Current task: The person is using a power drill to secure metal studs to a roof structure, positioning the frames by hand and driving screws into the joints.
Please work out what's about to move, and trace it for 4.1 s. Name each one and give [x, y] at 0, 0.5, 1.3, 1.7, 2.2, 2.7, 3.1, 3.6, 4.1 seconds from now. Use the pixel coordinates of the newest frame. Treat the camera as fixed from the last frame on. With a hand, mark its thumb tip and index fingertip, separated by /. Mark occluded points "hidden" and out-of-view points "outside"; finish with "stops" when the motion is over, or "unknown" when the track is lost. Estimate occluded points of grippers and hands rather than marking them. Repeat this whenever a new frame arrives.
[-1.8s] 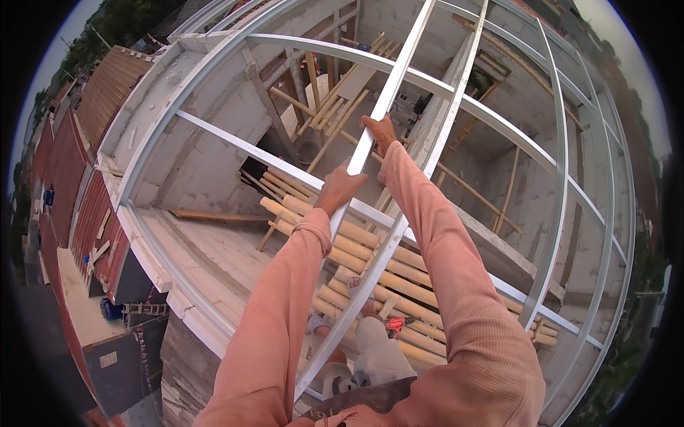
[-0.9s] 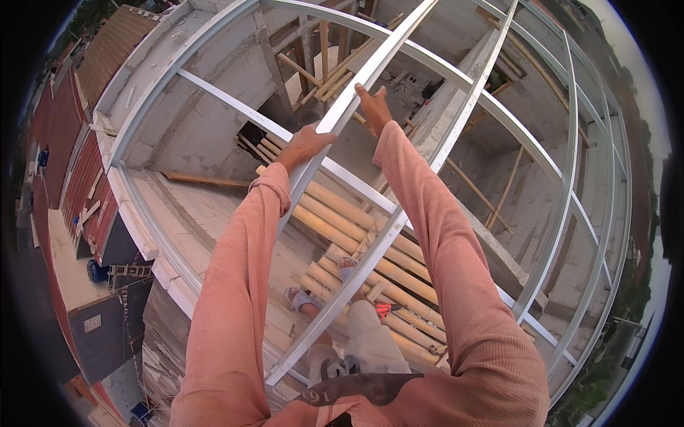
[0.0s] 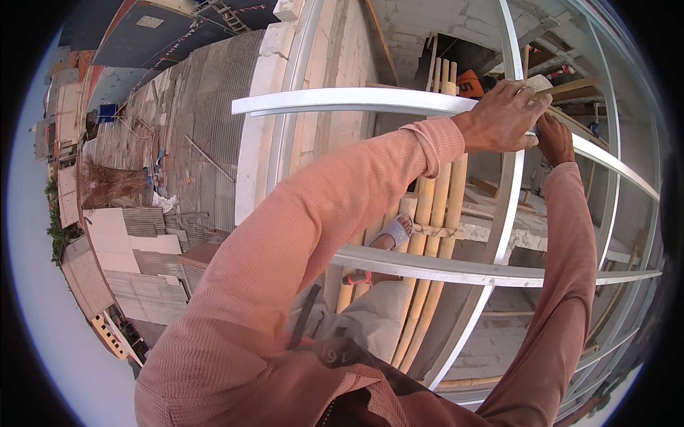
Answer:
long silver metal stud: [556, 128] [549, 80] [533, 54] [525, 61] [511, 54] [508, 52] [518, 50] [525, 54] [518, 54]
left hand: [535, 139]/[547, 95] [285, 84]/[253, 77] [283, 86]/[253, 77] [284, 88]/[254, 78] [285, 89]/[255, 80] [293, 86]/[264, 76] [279, 85]/[250, 78] [284, 87]/[255, 80] [289, 87]/[259, 78]
right hand: [541, 128]/[537, 113] [542, 72]/[537, 59] [518, 38]/[514, 31] [507, 42]/[506, 36] [443, 41]/[430, 10] [393, 27]/[390, 10] [367, 22]/[365, 7] [369, 30]/[376, 7] [371, 18]/[387, 13]

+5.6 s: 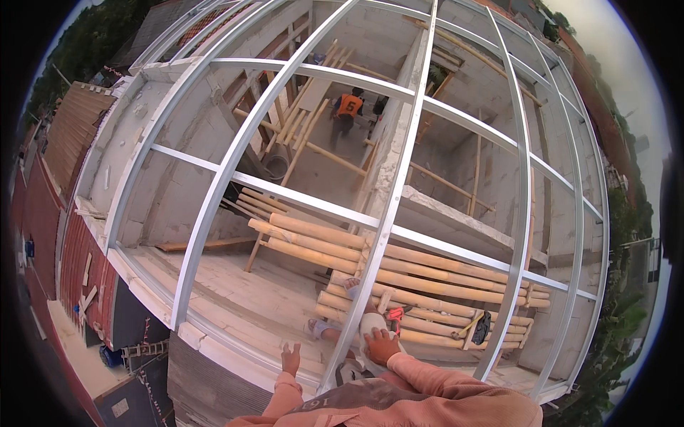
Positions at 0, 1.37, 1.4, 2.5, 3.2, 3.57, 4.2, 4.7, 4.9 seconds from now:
red and black cordless drill: [394, 316] [398, 316] [397, 318] [422, 345] [407, 348] [400, 329] [413, 323] stops
left hand: [298, 343]/[285, 343] [356, 332]/[341, 320] [355, 332]/[342, 320] [357, 315]/[344, 307] [316, 301]/[326, 297] [293, 311]/[306, 303] [170, 321]/[174, 323] [176, 323]/[176, 319] [178, 323]/[174, 318]
right hand: [364, 350]/[366, 336] [404, 324]/[406, 323] [404, 326]/[406, 325] [412, 347]/[419, 333] [379, 357]/[376, 347] [365, 347]/[365, 341] [372, 346]/[376, 342] [361, 344]/[367, 340] [360, 344]/[366, 341]

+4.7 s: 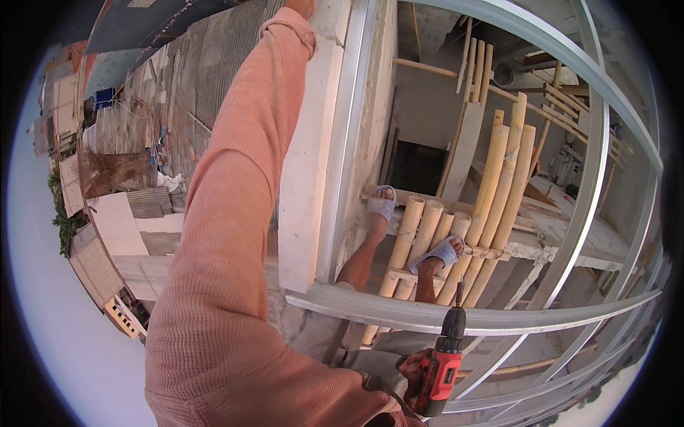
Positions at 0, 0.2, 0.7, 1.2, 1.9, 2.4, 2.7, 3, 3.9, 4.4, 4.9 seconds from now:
red and black cordless drill: [444, 368] [443, 371] [480, 346] outside [505, 23] [514, 318] [466, 356] [451, 367] [430, 387] [444, 396] outside
left hand: outside outside outside outside/[340, 0] outside outside outside outside [331, 3]/outside [321, 127]/[269, 95] [315, 122]/[265, 93]
right hand: [423, 347]/[422, 342] [423, 345]/[422, 340] [441, 336]/[446, 325] outside [498, 51]/[487, 45] [491, 332]/[486, 315] [448, 368]/[443, 351] [428, 380]/[426, 363] [407, 401]/[406, 385] [420, 406]/[426, 393] outside

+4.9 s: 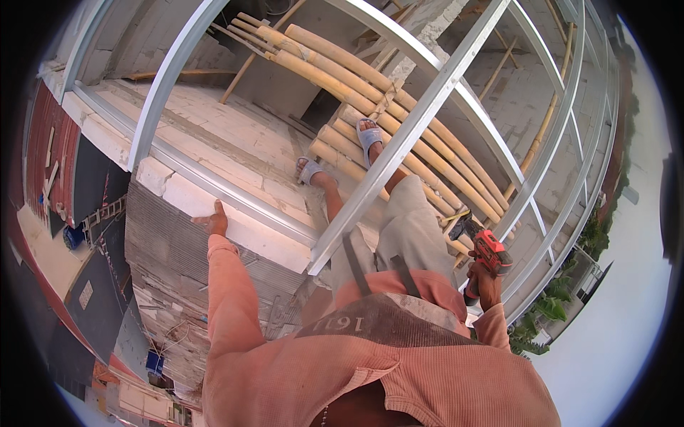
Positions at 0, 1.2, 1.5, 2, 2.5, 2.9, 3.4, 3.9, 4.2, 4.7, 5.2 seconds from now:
red and black cordless drill: [488, 250] [442, 221] [413, 228] [396, 250] [356, 245] [395, 240] [401, 235] [387, 251] [386, 248] [389, 256] [395, 249]
left hand: [219, 198]/[191, 222] [436, 186]/[445, 190] [407, 209]/[410, 192] [377, 243]/[380, 212] [329, 246]/[323, 197] [378, 231]/[375, 193] [389, 223]/[387, 189] [366, 245]/[363, 208] [364, 245]/[362, 206] [370, 250]/[370, 215] [382, 241]/[386, 208]
right hand: [473, 265]/[473, 255] [460, 231]/[461, 196] [475, 169]/[476, 157] [456, 161]/[455, 153] [480, 184]/[475, 177] [487, 208]/[479, 208] [476, 191]/[474, 186] [468, 206]/[468, 203] [457, 191]/[453, 185] [441, 173]/[435, 159] [495, 217]/[484, 203]

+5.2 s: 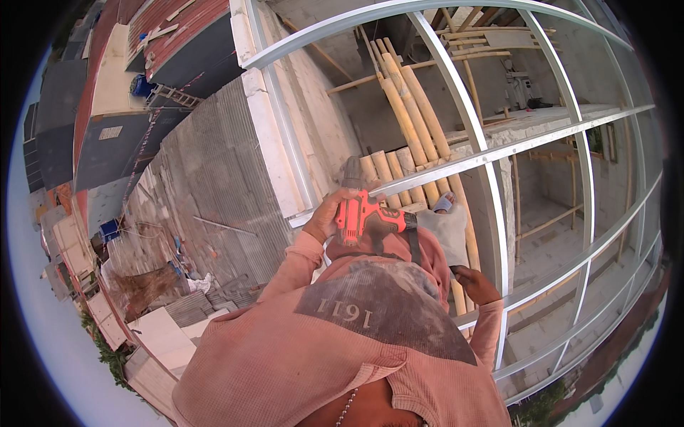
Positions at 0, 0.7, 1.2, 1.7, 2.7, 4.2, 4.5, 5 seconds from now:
red and black cordless drill: [359, 212] [395, 234] [427, 247] [472, 230] [496, 177] [483, 173] [483, 164] [498, 177]
left hand: [355, 191]/[374, 186] [405, 161]/[423, 181] [455, 186]/[450, 198] [490, 198]/[485, 206] [504, 179]/[496, 167] [491, 176]/[486, 168] [490, 166]/[484, 157] [503, 186]/[495, 172]
right hand: [454, 274]/[453, 259] [410, 263]/[424, 225] [425, 259]/[446, 232] [465, 245]/[488, 221] [490, 275]/[493, 270] [511, 309]/[508, 310] [511, 296]/[507, 301] [503, 303]/[498, 308]

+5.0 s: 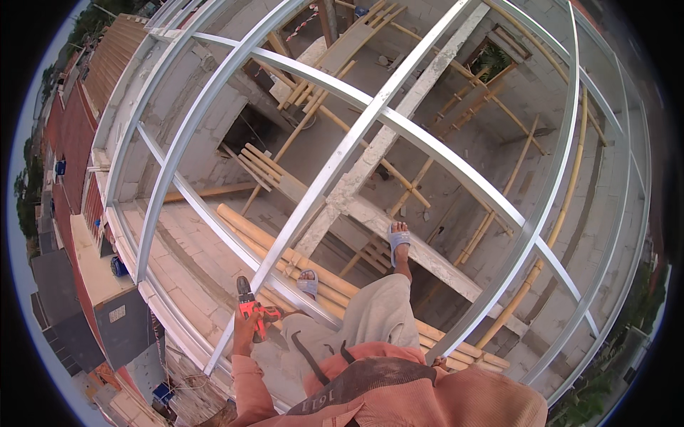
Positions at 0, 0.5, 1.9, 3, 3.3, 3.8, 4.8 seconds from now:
red and black cordless drill: [251, 310] [325, 309] [356, 300] [360, 308] [359, 309] [358, 308] [349, 308]
left hand: [259, 315]/[252, 303] [332, 312]/[325, 299] [369, 307]/[357, 294] [371, 311]/[362, 302] [370, 313]/[360, 303] [369, 310]/[358, 300] [357, 313]/[348, 302]
right hand: [429, 364]/[434, 366] [450, 329]/[455, 327] [529, 228]/[539, 220] [523, 231]/[535, 223] stops

